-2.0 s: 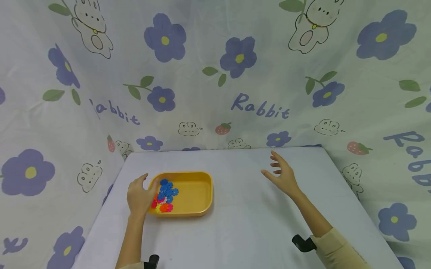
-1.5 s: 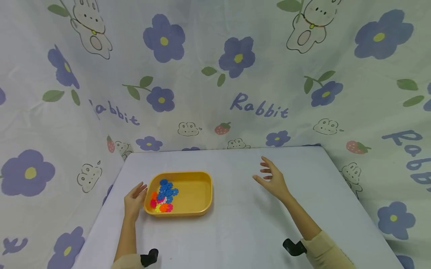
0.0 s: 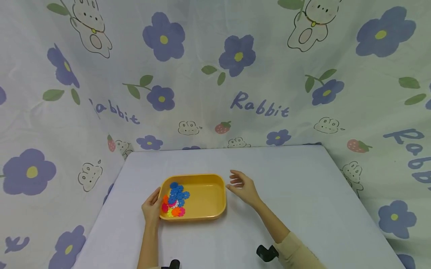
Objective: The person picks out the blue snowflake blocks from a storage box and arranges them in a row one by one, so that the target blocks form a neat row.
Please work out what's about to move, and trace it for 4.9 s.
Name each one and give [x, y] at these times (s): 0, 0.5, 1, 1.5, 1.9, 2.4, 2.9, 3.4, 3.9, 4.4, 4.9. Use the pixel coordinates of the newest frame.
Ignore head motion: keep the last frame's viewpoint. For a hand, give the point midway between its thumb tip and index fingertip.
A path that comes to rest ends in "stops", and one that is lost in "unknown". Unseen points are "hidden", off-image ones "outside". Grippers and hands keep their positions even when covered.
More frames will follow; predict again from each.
blue snowflake block: [186, 195] [186, 195] [186, 195] [185, 194] [186, 195] [188, 195] [189, 196] [189, 195] [189, 192] [188, 187] [199, 180]
right hand: [224, 180] [193, 188] [181, 191] [178, 194] [179, 196] [180, 198] [181, 199] [182, 198] [184, 191] [185, 187] [197, 181]

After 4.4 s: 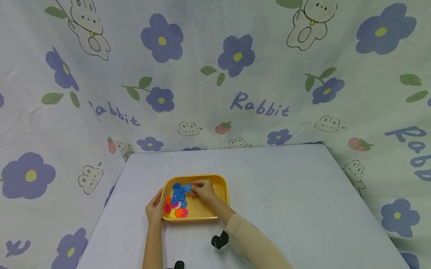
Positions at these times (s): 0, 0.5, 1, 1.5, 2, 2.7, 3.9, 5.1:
blue snowflake block: [188, 188] [198, 181] [216, 175] [236, 171] [242, 173] [242, 177] stops
right hand: [186, 188] [197, 182] [215, 174] [236, 171] [243, 174] [242, 178] [244, 177] [205, 178]

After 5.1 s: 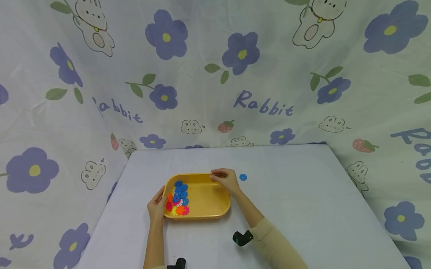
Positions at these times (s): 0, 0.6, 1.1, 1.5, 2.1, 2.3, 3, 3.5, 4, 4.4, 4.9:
blue snowflake block: hidden [184, 188] [184, 188] [184, 188] [181, 191] [181, 191] [184, 186] [191, 182] [199, 176] [210, 171] [236, 167]
right hand: [207, 176] [189, 184] [182, 187] [182, 190] [177, 191] [177, 192] [181, 189] [188, 182] [197, 177] [209, 172] [235, 169]

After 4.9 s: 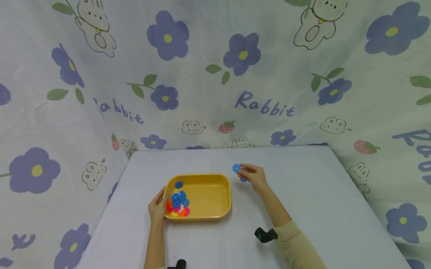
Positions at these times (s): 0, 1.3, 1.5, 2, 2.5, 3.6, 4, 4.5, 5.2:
blue snowflake block: [236, 168] [252, 179] stops
right hand: [236, 169] [253, 180] [254, 180] [254, 180] [256, 180] [256, 179] [255, 179] [241, 175] [217, 179]

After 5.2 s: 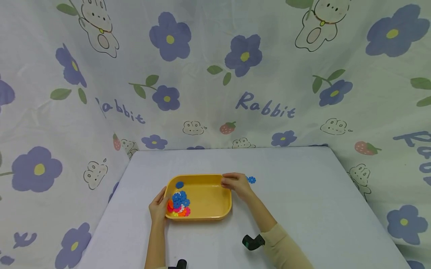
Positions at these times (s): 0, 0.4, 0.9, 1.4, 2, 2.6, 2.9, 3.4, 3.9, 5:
bunch of yellow, white and pink snowflake blocks: [178, 211] [178, 211] [178, 211] [178, 211] [173, 210] [171, 209] [171, 207] [177, 201] [189, 189] [194, 186]
right hand: [218, 179] [203, 186] [190, 198] [180, 207] [169, 214] [164, 215] [165, 213] [173, 203] [187, 189] [191, 184]

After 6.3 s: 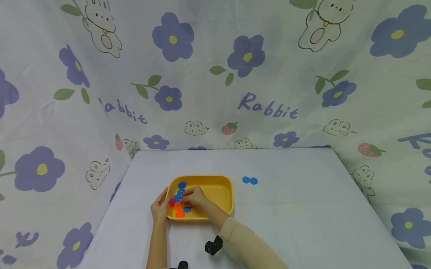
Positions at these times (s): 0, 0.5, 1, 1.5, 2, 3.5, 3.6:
blue snowflake block: [180, 195] [177, 199] [180, 193] [196, 183] [201, 187] [259, 175] [261, 174]
blue snowflake block: hidden hidden [179, 198] [196, 188] stops
right hand: [176, 200] [170, 202] [176, 195] [192, 186] [198, 188] [260, 176] [263, 176]

